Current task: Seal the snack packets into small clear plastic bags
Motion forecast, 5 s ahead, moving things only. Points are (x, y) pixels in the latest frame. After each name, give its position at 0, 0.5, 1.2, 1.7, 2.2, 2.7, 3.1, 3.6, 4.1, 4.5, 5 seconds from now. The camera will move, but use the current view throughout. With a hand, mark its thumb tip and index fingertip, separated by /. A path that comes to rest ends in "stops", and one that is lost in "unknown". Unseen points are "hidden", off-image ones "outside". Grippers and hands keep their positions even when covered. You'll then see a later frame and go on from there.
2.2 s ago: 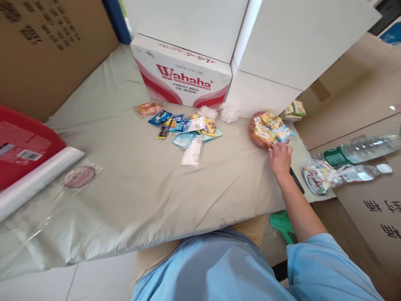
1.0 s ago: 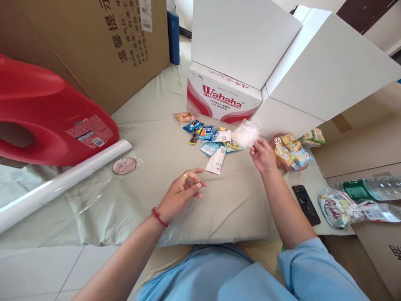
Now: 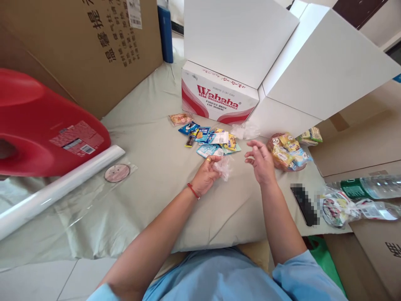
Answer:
clear plastic wrap sheet: (222, 168) (228, 171) (241, 181) (230, 182) (225, 176) (225, 176) (238, 169) (240, 181) (236, 193) (234, 198) (220, 190)
left hand: (225, 174)/(220, 161) (225, 171)/(224, 167) (225, 165)/(229, 177) (223, 163)/(219, 166) (209, 156)/(204, 157) (214, 167)/(208, 163) (217, 161)/(212, 157) (218, 156)/(210, 152) (220, 172)/(215, 178) (214, 182)/(213, 192) (189, 184)/(185, 183)
right hand: (251, 148)/(251, 143) (238, 171)/(236, 162) (246, 168)/(246, 169) (241, 171)/(241, 171) (252, 171)/(252, 170) (235, 168)/(236, 165) (253, 172)/(254, 172) (252, 202)/(253, 206) (264, 195)/(263, 198) (259, 183)/(259, 172) (245, 175)/(245, 179)

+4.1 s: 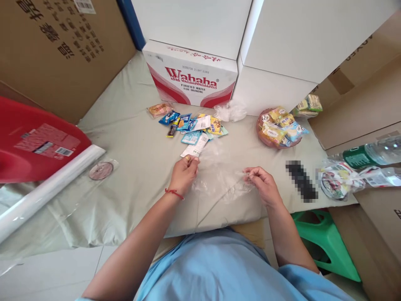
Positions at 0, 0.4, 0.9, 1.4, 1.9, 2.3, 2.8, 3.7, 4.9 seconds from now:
clear plastic wrap sheet: (222, 177) (220, 182) (205, 177) (213, 169) (202, 175) (205, 177) (210, 186) (203, 189) (206, 185)
left hand: (201, 159)/(199, 165) (193, 169)/(197, 179) (170, 173)/(167, 174) (186, 181)/(187, 171) (178, 184)/(187, 182) (181, 185)/(187, 186) (187, 190)/(182, 195) (185, 198)/(184, 199) (197, 190)/(189, 169)
right hand: (249, 176)/(250, 179) (242, 164)/(244, 154) (231, 158)/(233, 163) (238, 163)/(239, 165) (218, 168)/(218, 157) (235, 195)/(231, 196) (238, 194)/(230, 192) (189, 201)/(185, 184) (217, 146)/(217, 151)

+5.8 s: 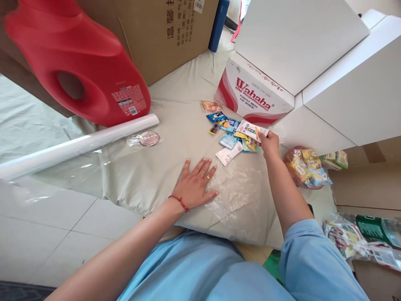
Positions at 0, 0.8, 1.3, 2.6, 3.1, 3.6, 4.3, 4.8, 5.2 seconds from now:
long white snack packet: (229, 152) (229, 152) (226, 155) (231, 189) (223, 196) (225, 197) (230, 184) (239, 187) (231, 187)
left hand: (217, 191)/(217, 168) (217, 192)/(216, 168) (217, 199)/(216, 169) (208, 209)/(217, 171) (207, 208)/(215, 169) (195, 206)/(204, 179) (182, 216)/(191, 220) (215, 184)/(217, 169) (212, 183)/(216, 169)

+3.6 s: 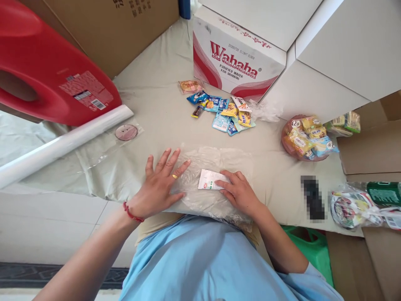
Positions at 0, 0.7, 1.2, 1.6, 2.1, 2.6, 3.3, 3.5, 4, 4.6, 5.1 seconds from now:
long white snack packet: (212, 181) (217, 167) (227, 169) (215, 170) stops
small yellow and dark snack stick: (199, 111) (199, 111) (199, 111) (199, 111) (196, 114) (221, 143) (213, 170) (212, 169) (214, 175) (217, 172) (233, 172)
left hand: (186, 192)/(191, 165) (162, 205)/(174, 207) (204, 169)/(205, 154) stops
right hand: (223, 189)/(215, 183) (226, 177)/(220, 169) (234, 179)/(228, 172) (227, 180)/(219, 173) (194, 121)/(196, 108) (225, 148)/(224, 138) (218, 175)/(214, 167) (215, 180)/(213, 167) (212, 181)/(213, 168) (217, 183)/(219, 166) (239, 214)/(233, 211)

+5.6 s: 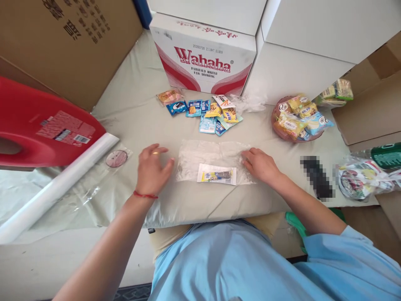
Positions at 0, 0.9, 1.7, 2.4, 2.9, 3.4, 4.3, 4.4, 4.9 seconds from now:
clear plastic wrap sheet: (212, 162) (207, 167) (216, 173) (225, 172) (221, 171) (208, 168) (217, 167) (216, 170) (250, 155)
long white snack packet: (217, 174) (217, 174) (217, 174) (217, 174) (219, 170) (208, 169) (216, 166) (215, 169) (250, 154)
small yellow and dark snack stick: (217, 176) (217, 176) (217, 176) (217, 176) (224, 173) (205, 174) hidden hidden hidden
left hand: (171, 158)/(169, 153) (213, 179)/(220, 173) unknown
right hand: (246, 159)/(243, 156) (219, 167)/(215, 167) (218, 185)/(204, 181) (212, 183)/(209, 183) (243, 173)/(243, 169) (213, 166)/(211, 165) (224, 161)/(219, 160) (224, 163)/(218, 163) (256, 150)/(258, 143)

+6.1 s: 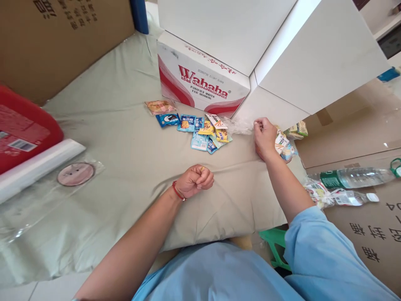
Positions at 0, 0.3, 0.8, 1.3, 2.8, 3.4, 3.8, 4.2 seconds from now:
clear plastic wrap sheet: (237, 126) (230, 123) (219, 155) (206, 158) (210, 169) (221, 177) (223, 181) (217, 175)
left hand: (209, 183)/(197, 182) (208, 181)/(201, 179) (197, 151)/(193, 159) (194, 151)/(189, 154) (202, 157)/(197, 157) (211, 170)/(205, 154) (209, 172)/(210, 155) (191, 153)/(189, 164)
right hand: (257, 123)/(254, 122) (237, 122)/(234, 121) (223, 154)/(228, 158) (226, 155)/(226, 159) (226, 165)/(226, 167) (241, 172)/(242, 175) stops

